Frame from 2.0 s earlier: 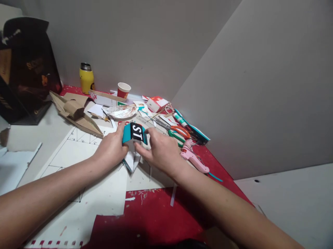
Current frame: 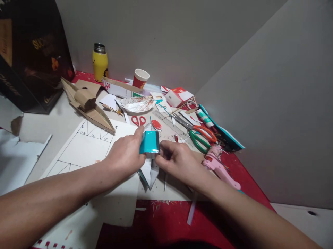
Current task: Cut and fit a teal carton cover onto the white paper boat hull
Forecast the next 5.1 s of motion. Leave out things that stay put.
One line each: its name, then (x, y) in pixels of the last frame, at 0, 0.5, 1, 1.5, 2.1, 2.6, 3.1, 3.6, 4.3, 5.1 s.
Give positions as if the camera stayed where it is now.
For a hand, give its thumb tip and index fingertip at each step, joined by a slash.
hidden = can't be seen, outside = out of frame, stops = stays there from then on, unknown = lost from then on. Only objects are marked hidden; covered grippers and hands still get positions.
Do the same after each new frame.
left hand: (139, 153)/(144, 126) (137, 151)/(141, 125) (135, 150)/(141, 126) (139, 147)/(144, 131) (137, 148)/(141, 137) (135, 148)/(140, 138) (132, 149)/(139, 137) (138, 148)/(141, 137) (151, 158)/(146, 129) (141, 160)/(144, 145)
right hand: (159, 157)/(163, 161) (159, 156)/(162, 159) (158, 155)/(158, 151) (153, 152)/(157, 134) (156, 152)/(154, 129) (156, 152)/(154, 127) (156, 152)/(153, 128) (156, 151)/(154, 127) (165, 149)/(156, 125) (159, 152)/(152, 128)

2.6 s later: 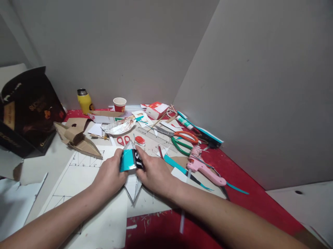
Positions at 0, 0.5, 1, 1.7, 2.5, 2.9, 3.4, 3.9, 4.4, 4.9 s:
teal and black carton piece: (131, 159) (130, 160) (130, 160) (132, 158) (130, 163) (131, 163) (131, 164) (136, 164) (143, 170) (128, 145)
white paper boat hull: (133, 183) (132, 183) (133, 183) (134, 183) (138, 189) stops
left hand: (122, 168)/(125, 159) (119, 170)/(124, 158) (124, 169)/(125, 157) (129, 175)/(127, 150) (122, 179)/(126, 165) (123, 170)/(124, 163) (126, 169)/(124, 165) (128, 173)/(125, 170) (137, 181)/(138, 177) (127, 154)/(128, 153)
right hand: (140, 168)/(135, 146) (140, 169)/(134, 147) (140, 168)/(135, 146) (146, 164)/(135, 145) (143, 167)/(133, 148) (142, 168)/(135, 148) (142, 166)/(134, 147) (144, 161)/(133, 150) (139, 168)/(141, 172) (164, 145)/(159, 141)

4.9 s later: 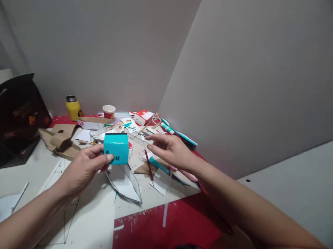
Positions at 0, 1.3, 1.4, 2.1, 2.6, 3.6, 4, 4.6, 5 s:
teal and black carton piece: (116, 148) (123, 160) (123, 159) (123, 159) (123, 159) (125, 162) (125, 161) (124, 159) (127, 159)
red pencil: (149, 167) (193, 178) (191, 181) (169, 192) (164, 191) (201, 185) (168, 168) (153, 163) (153, 163)
left hand: (115, 156)/(116, 155) (129, 167)/(132, 159) (129, 167)/(131, 161) (132, 175)/(133, 164) (131, 177)/(132, 165) (128, 171)/(131, 165) (127, 169)/(128, 168) (127, 166)/(128, 163) (127, 167)/(132, 161)
right hand: (148, 148)/(144, 145) (160, 166)/(154, 157) (155, 170)/(144, 162) (135, 173)/(130, 175) (134, 173)/(128, 177) (154, 171)/(147, 167) (153, 156)/(145, 154) (147, 158)/(142, 140) (134, 166)/(134, 135)

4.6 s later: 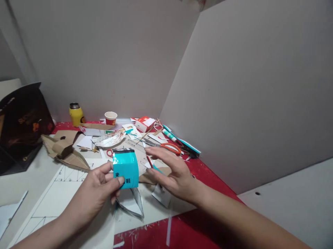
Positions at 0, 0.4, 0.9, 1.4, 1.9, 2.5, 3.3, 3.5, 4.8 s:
teal and black carton piece: (126, 169) (129, 169) (132, 168) (131, 169) (122, 161) (123, 163) (138, 170) (140, 172) (120, 162)
left hand: (129, 176)/(131, 173) (130, 178)/(134, 171) (130, 180)/(137, 169) (132, 181)/(135, 171) (125, 167)/(128, 158) (123, 170)/(126, 159) (131, 189)/(136, 187) (128, 193)/(135, 192) (121, 166)/(125, 155)
right hand: (149, 168)/(145, 150) (137, 178)/(137, 144) (140, 184)/(138, 154) (138, 187)/(134, 156) (171, 147)/(168, 145) (167, 161)/(163, 161) (152, 162)/(150, 141) (152, 162)/(142, 149) (175, 152)/(171, 151)

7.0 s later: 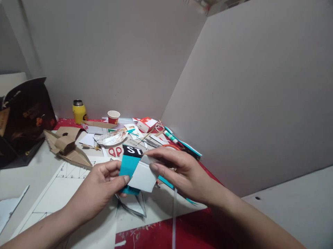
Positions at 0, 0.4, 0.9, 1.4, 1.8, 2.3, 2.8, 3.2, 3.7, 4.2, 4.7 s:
teal and black carton piece: (129, 168) (123, 158) (135, 169) (138, 175) (139, 181) (134, 179) (133, 188) (132, 201) (130, 191) (119, 177) (124, 180)
green and orange scissors: (169, 152) (169, 152) (169, 152) (169, 152) (169, 152) (169, 152) (169, 152) (169, 152) (169, 152) (165, 149) (163, 149)
white card scrap: (144, 176) (154, 207) stops
left hand: (136, 176)/(139, 168) (126, 162)/(128, 156) (136, 178)/(140, 168) (133, 179)/(124, 151) (133, 186)/(136, 173) (134, 182)/(134, 171) (131, 179)/(135, 185) (134, 177)/(130, 183) (135, 177)/(132, 177) (126, 164)/(121, 166) (129, 167)/(122, 169)
right hand: (155, 164)/(145, 157) (160, 178)/(153, 176) (141, 187)/(141, 153) (142, 190)/(137, 159) (140, 191)/(134, 170) (136, 186)/(132, 167) (135, 190)/(134, 184) (138, 185)/(135, 185) (136, 172)/(137, 186) (168, 153)/(167, 149) (167, 154)/(166, 150)

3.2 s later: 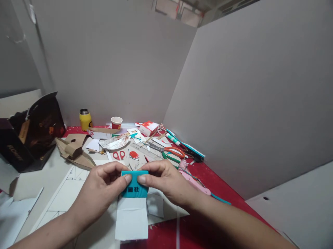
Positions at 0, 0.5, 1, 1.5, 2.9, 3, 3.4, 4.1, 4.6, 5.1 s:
teal and black carton piece: (133, 194) (131, 187) (122, 176) (127, 178) (124, 183) (121, 184) (132, 183) (144, 179) (142, 184) (139, 185)
green and orange scissors: (171, 153) (171, 153) (167, 151) (165, 151) (179, 183) (182, 186) (171, 168) (178, 166) (185, 171) (181, 173)
left hand: (135, 174)/(132, 180) (136, 174)/(134, 176) (128, 164)/(124, 166) (131, 166)/(125, 169) (129, 169)/(134, 172) (127, 170)/(132, 174) (133, 173)/(131, 170) (132, 192)/(146, 164) (124, 172)/(132, 163) (123, 169)/(129, 165)
right hand: (137, 180)/(136, 181) (137, 170)/(138, 183) (170, 155)/(170, 151) (170, 156)/(169, 153) (179, 193)/(172, 189) (183, 197)/(174, 190) (152, 186)/(152, 182) (155, 173)/(157, 166) (155, 181)/(157, 173) (152, 185)/(154, 177)

